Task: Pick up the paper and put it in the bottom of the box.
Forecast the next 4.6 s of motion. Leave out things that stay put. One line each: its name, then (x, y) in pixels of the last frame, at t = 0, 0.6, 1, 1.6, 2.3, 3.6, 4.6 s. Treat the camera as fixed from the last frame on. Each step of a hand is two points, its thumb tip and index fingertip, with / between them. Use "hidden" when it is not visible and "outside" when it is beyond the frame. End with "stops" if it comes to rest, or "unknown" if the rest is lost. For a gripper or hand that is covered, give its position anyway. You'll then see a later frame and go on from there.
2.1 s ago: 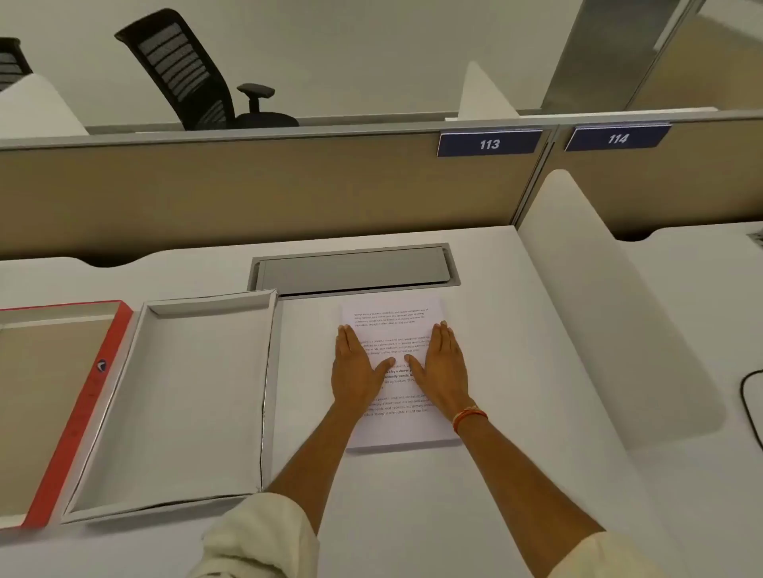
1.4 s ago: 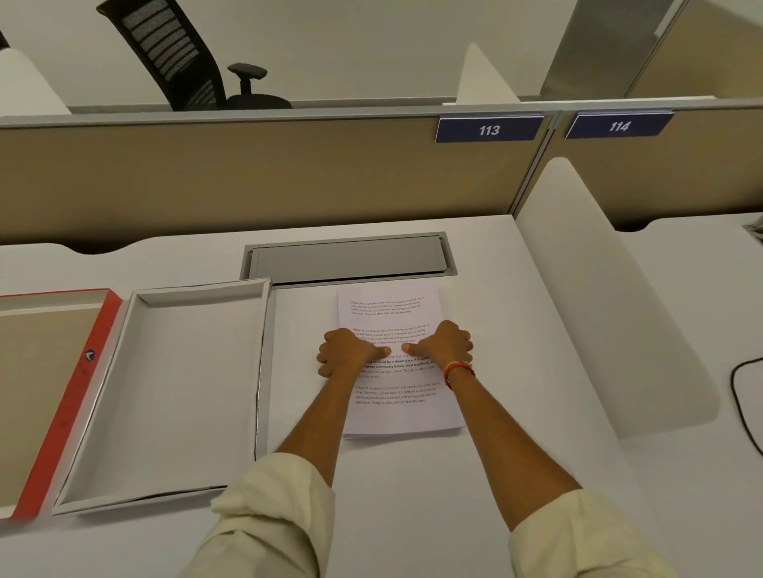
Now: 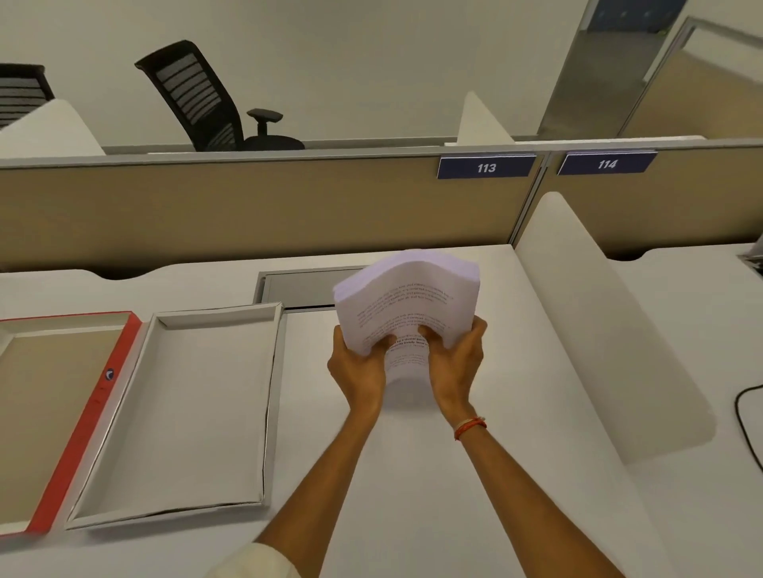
stack of printed paper: (407, 334) (414, 344) (410, 342) (403, 335) (369, 356) (183, 392) (190, 398)
left hand: (391, 330)/(360, 316) (396, 346)/(356, 326) (393, 347)/(353, 325) (388, 329)/(353, 318) (354, 350)/(324, 341) (170, 384)/(148, 376) (175, 392)/(157, 383)
right hand: (422, 325)/(460, 315) (422, 348)/(466, 324) (420, 346)/(465, 321) (416, 324)/(452, 316) (379, 343)/(412, 334) (194, 378)/(232, 363) (212, 383)/(231, 377)

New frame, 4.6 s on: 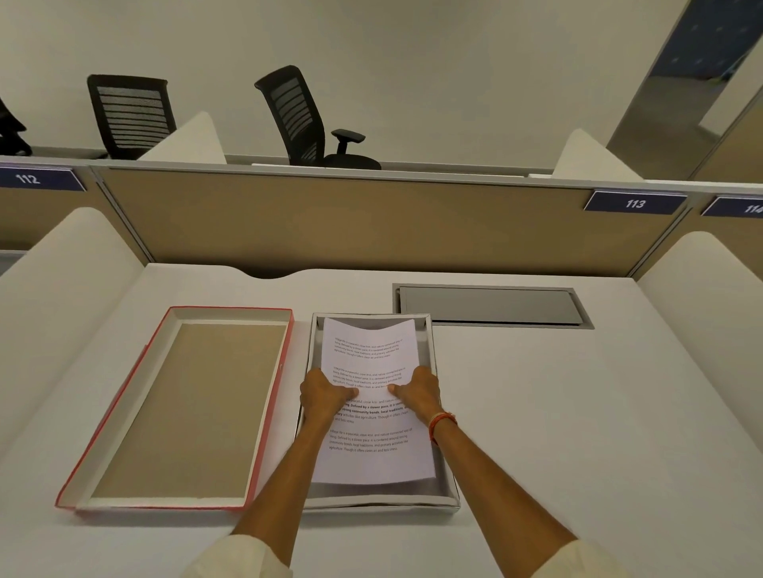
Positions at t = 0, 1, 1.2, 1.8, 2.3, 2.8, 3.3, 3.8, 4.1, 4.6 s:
left hand: (356, 390)/(337, 380) (358, 397)/(335, 384) (357, 399)/(333, 384) (351, 405)/(328, 387) (354, 412)/(326, 385) (368, 413)/(356, 418) (372, 436)/(365, 436) (376, 447)/(367, 443) (375, 452)/(366, 443) (375, 457)/(365, 443)
right hand: (388, 385)/(400, 381) (393, 395)/(412, 381) (394, 401)/(413, 385) (399, 401)/(418, 392) (405, 405)/(417, 394) (400, 350)/(407, 339) (386, 325)/(379, 323) (374, 326)/(373, 332) (370, 327)/(371, 335) (369, 327)/(368, 337)

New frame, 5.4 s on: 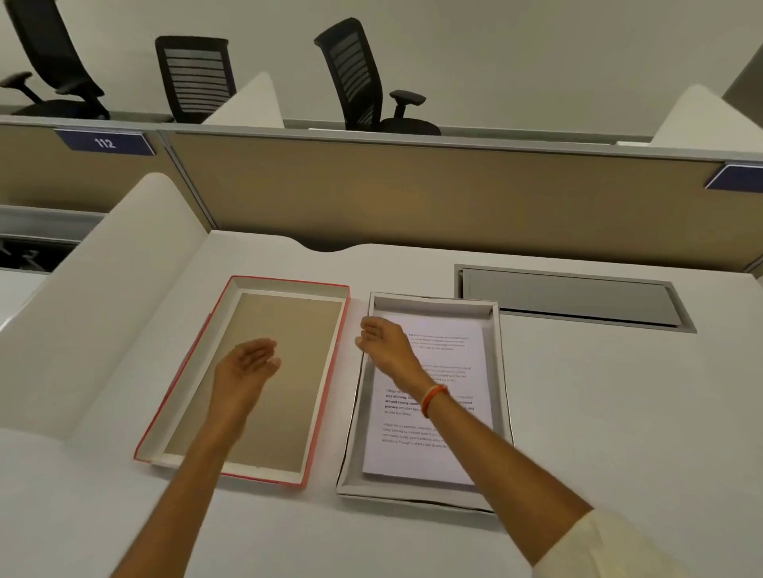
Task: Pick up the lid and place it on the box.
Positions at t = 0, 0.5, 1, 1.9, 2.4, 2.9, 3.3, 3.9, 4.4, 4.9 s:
red box lid: (259, 377) (259, 377) (251, 371) (275, 369) (308, 336) (416, 371) (432, 394) stops
left hand: (274, 364)/(268, 343) (184, 401)/(161, 385) (149, 402)/(155, 379) (228, 360)/(216, 339) (250, 346)/(267, 355) (329, 360)/(333, 342) (362, 383)/(349, 358) (366, 384)/(351, 356) (371, 383)/(351, 357) (414, 396)/(392, 351)
right hand: (355, 346)/(361, 326) (304, 408)/(319, 376) (308, 406)/(320, 378) (235, 327)/(237, 320) (347, 301)/(339, 291) (513, 339)/(495, 376) (519, 389)/(524, 383) (511, 391)/(513, 386) (507, 393)/(518, 388) (459, 394)/(481, 361)

